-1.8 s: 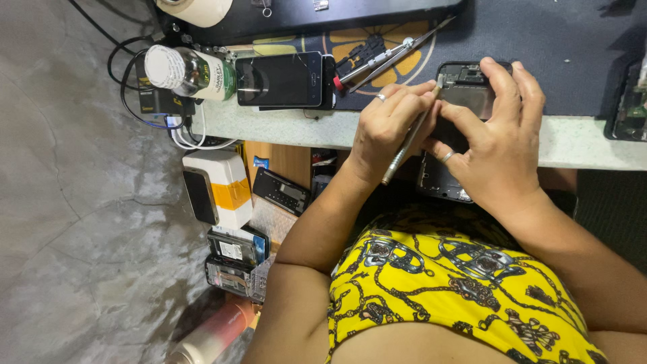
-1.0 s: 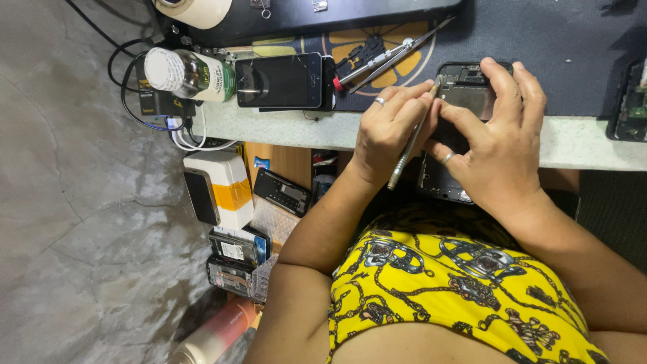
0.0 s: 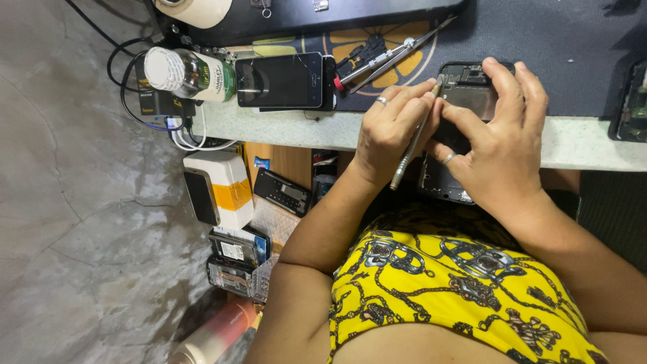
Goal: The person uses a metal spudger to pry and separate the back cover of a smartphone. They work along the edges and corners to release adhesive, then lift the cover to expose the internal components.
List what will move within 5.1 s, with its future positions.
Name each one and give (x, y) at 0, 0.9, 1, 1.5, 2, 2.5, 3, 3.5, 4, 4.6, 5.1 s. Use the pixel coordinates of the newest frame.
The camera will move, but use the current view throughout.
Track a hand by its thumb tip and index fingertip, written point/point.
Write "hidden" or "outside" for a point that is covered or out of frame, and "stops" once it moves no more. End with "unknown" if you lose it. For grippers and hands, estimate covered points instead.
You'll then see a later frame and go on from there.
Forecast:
slim metal pry tool: (418, 134) (416, 132) (407, 121) (404, 143) (406, 143) (376, 135) (367, 133) (390, 173) (396, 161) (388, 163) (386, 161)
left hand: (438, 100)/(429, 99) (439, 94)/(430, 96) (426, 86)/(421, 81) (430, 110)/(420, 112) (431, 109)/(421, 110) (419, 110)/(415, 107) (409, 118)/(400, 109) (420, 146)/(409, 144) (420, 125)/(403, 134) (414, 128)/(404, 132) (415, 129)/(402, 133)
right hand: (436, 145)/(443, 111) (441, 142)/(456, 95) (437, 140)/(458, 95) (445, 136)/(456, 97) (445, 136)/(457, 99) (441, 136)/(462, 101) (439, 138)/(461, 101) (458, 126)/(460, 103) stops

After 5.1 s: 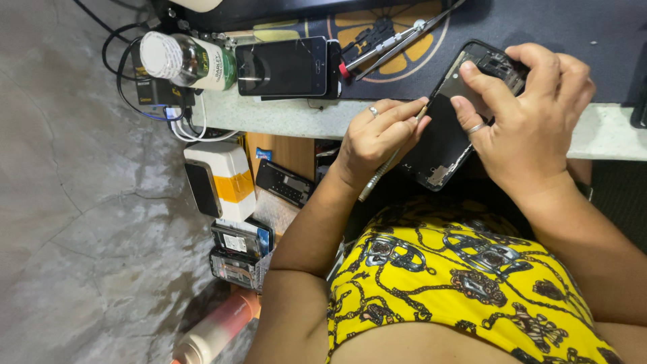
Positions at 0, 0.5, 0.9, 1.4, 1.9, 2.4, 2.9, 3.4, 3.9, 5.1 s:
slim metal pry tool: (395, 152) (400, 154) (401, 156) (400, 155) (403, 157) (409, 158) (414, 156) (416, 156) (411, 161) (411, 167)
opened black smartphone frame: (464, 114) (465, 115) (464, 114) (465, 114) (463, 115) (465, 114) (463, 114) (463, 113) (462, 114) (455, 124)
left hand: (426, 118)/(412, 122) (428, 114)/(417, 120) (427, 119)/(417, 125) (428, 118)/(413, 126) (430, 116)/(413, 128) (433, 118)/(416, 129) (436, 123)/(429, 119) (434, 121)/(425, 121) (435, 118)/(420, 128) (432, 129)/(415, 139)
right hand: (470, 115)/(477, 89) (470, 114)/(477, 88) (471, 115)/(478, 89) (470, 115)/(477, 89) (470, 114)/(477, 88) (470, 116)/(477, 88) (469, 117)/(476, 90) (471, 117)/(478, 90) (471, 116)/(478, 88) (462, 84)/(463, 81)

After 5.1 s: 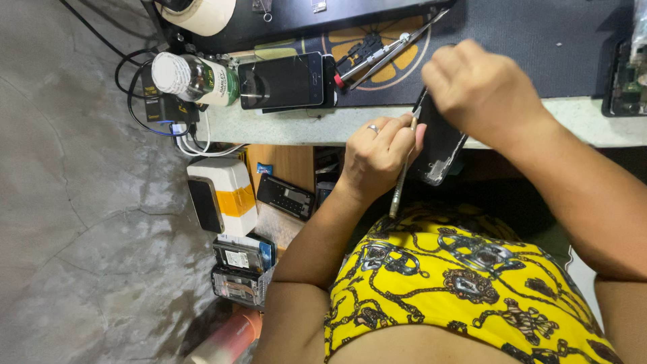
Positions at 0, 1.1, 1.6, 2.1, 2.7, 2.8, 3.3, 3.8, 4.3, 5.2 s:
slim metal pry tool: (405, 163) (425, 131) (428, 119) (428, 123) (431, 107) (433, 105) (402, 139) (403, 143) (410, 146) (426, 116)
opened black smartphone frame: (444, 123) (454, 108) (455, 108) (456, 106) (457, 105) (456, 107) stops
left hand: (423, 126)/(407, 137) (443, 89)/(430, 96) (448, 77)/(435, 87) (446, 82)/(432, 92) (454, 66)/(439, 74) (455, 60)/(442, 68) (424, 103)/(416, 102) (419, 111)/(415, 110) (421, 116)/(415, 116) (436, 95)/(437, 85)
right hand: (447, 87)/(447, 83) (453, 128)/(469, 77) (454, 129)/(467, 72) (453, 125)/(470, 72) (456, 128)/(468, 70) (457, 129)/(467, 72) (453, 127)/(470, 76) (454, 129)/(471, 79) (453, 127)/(471, 78) (454, 129)/(464, 74)

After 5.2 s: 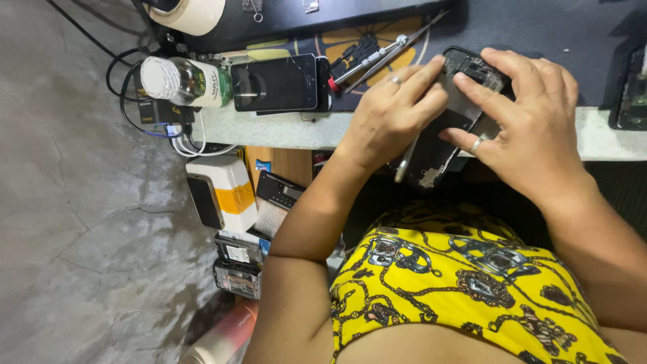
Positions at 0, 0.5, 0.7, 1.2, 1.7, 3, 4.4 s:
slim metal pry tool: (421, 125) (417, 121) (416, 117) (418, 126) (411, 131) (396, 133) (397, 152)
opened black smartphone frame: (450, 118) (449, 118) (446, 120) (454, 126) (454, 128) (471, 113) (488, 113)
left hand: (432, 103)/(432, 93) (430, 95)/(434, 83) (432, 92)/(437, 73) (423, 104)/(428, 85) (425, 106)/(427, 86) (407, 104)/(408, 94) (407, 124)/(411, 109)
right hand: (451, 138)/(462, 82) (451, 137)/(462, 81) (454, 138)/(461, 82) (423, 145)/(453, 73) (420, 142)/(452, 78) (438, 132)/(440, 76) (460, 141)/(442, 90)

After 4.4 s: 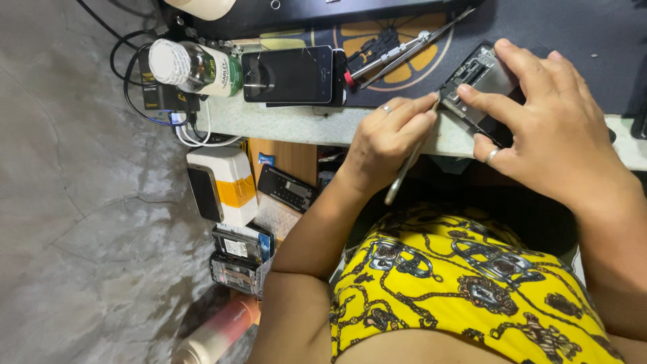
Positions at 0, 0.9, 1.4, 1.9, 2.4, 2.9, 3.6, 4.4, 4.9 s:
slim metal pry tool: (414, 153) (420, 152) (409, 150) (409, 154) (423, 138) (432, 131) (423, 140) (425, 118) (413, 132)
left hand: (427, 125)/(433, 109) (425, 127)/(427, 120) (433, 108)/(422, 116) (422, 131)/(427, 116) (436, 111)/(444, 96) (448, 103)/(457, 87) (435, 111)/(443, 98) (456, 83)/(448, 79) (443, 101)/(435, 99)

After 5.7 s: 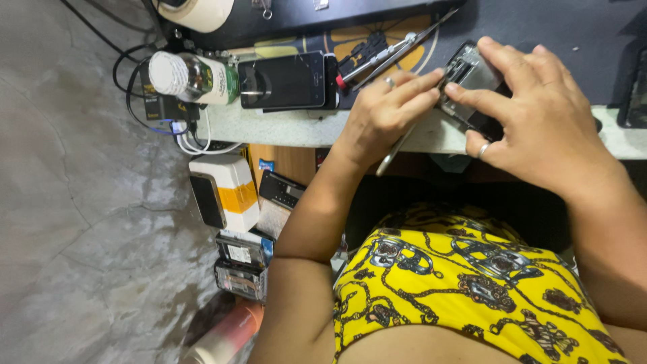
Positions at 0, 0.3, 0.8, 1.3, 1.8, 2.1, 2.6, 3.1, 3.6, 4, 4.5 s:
slim metal pry tool: (410, 128) (416, 132) (401, 132) (409, 124) (409, 118) (410, 118) (413, 110) (401, 142) stops
left hand: (423, 104)/(433, 88) (425, 109)/(434, 95) (433, 93)/(420, 98) (440, 86)/(425, 94) (438, 82)/(425, 88) (442, 78)/(432, 80) (447, 76)/(442, 66) (434, 110)/(419, 115) stops
right hand: (470, 137)/(453, 90) (470, 137)/(455, 90) (471, 140)/(454, 93) (470, 138)/(454, 91) (471, 139)/(456, 89) (473, 138)/(456, 91) (471, 139)/(457, 96) (447, 93)/(458, 65) (463, 74)/(466, 66) (471, 68)/(467, 70) (483, 62)/(482, 57)

